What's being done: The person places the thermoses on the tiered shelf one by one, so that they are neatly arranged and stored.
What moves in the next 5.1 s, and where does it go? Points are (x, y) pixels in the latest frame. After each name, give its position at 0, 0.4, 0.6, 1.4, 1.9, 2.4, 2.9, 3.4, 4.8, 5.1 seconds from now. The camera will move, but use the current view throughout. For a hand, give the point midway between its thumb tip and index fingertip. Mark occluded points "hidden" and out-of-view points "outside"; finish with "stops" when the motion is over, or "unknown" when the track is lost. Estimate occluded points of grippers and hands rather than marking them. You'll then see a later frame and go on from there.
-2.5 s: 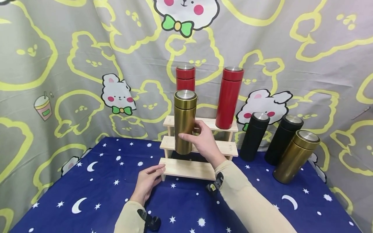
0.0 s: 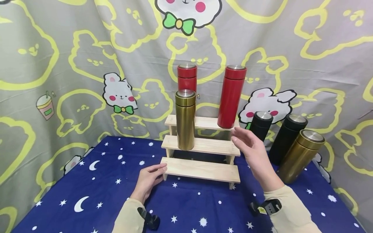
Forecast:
right hand: (235, 133) (249, 138) (255, 139) (285, 146) (314, 152) (326, 157) (317, 158) (302, 156) (295, 162) (294, 162)

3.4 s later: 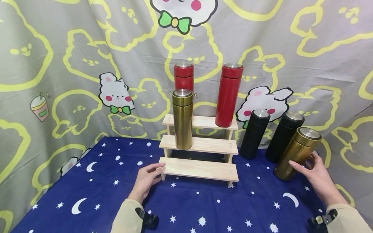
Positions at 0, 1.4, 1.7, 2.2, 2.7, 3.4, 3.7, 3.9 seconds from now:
gold thermos: (297, 154) (298, 153) (297, 153) (293, 153) (293, 151) (291, 148) (288, 146) (285, 144)
right hand: (300, 154) (292, 160) (292, 160) (288, 157) (285, 155) (281, 153) (278, 151) (277, 148)

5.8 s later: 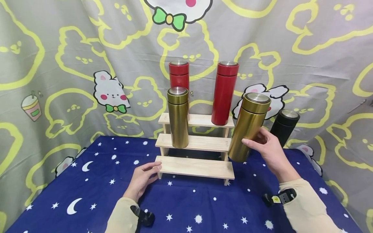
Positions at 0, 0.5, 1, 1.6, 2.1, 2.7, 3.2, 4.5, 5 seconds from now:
gold thermos: (248, 127) (238, 125) (234, 122) (226, 121) stops
right hand: (247, 134) (237, 130) (233, 126) (226, 126) (225, 125) (225, 126) (244, 133) (264, 138) (259, 136)

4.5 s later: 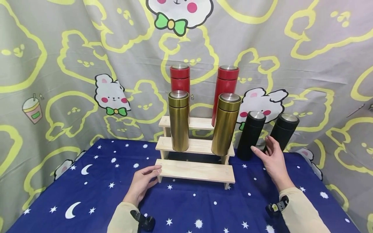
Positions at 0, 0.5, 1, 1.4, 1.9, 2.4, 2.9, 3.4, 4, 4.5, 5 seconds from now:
black thermos: (251, 136) (251, 136) (250, 133) (250, 133) (249, 134) (249, 135) (251, 138) (251, 144) (256, 147) stops
right hand: (264, 141) (259, 139) (254, 135) (253, 135) (252, 135) (253, 136) (257, 140) (260, 145) (264, 149) (267, 153) (267, 154)

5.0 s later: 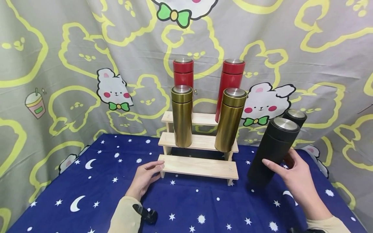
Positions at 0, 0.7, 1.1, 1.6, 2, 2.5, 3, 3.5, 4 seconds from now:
black thermos: (273, 152) (263, 155) (257, 154) (251, 153) (243, 152) (232, 150) (222, 150) (208, 150) (194, 147)
right hand: (272, 152) (262, 157) (256, 156) (250, 155) (242, 154) (232, 151) (221, 151) (209, 151) (194, 146)

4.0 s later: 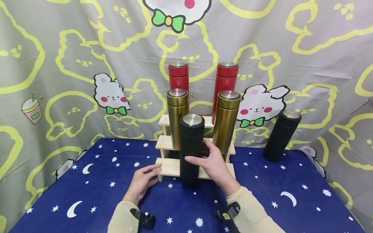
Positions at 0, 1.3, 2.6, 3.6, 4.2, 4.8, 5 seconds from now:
black thermos: (191, 150) (174, 147) stops
right hand: (190, 148) (173, 148) (213, 158) (239, 156) (253, 156) (268, 158) (271, 158)

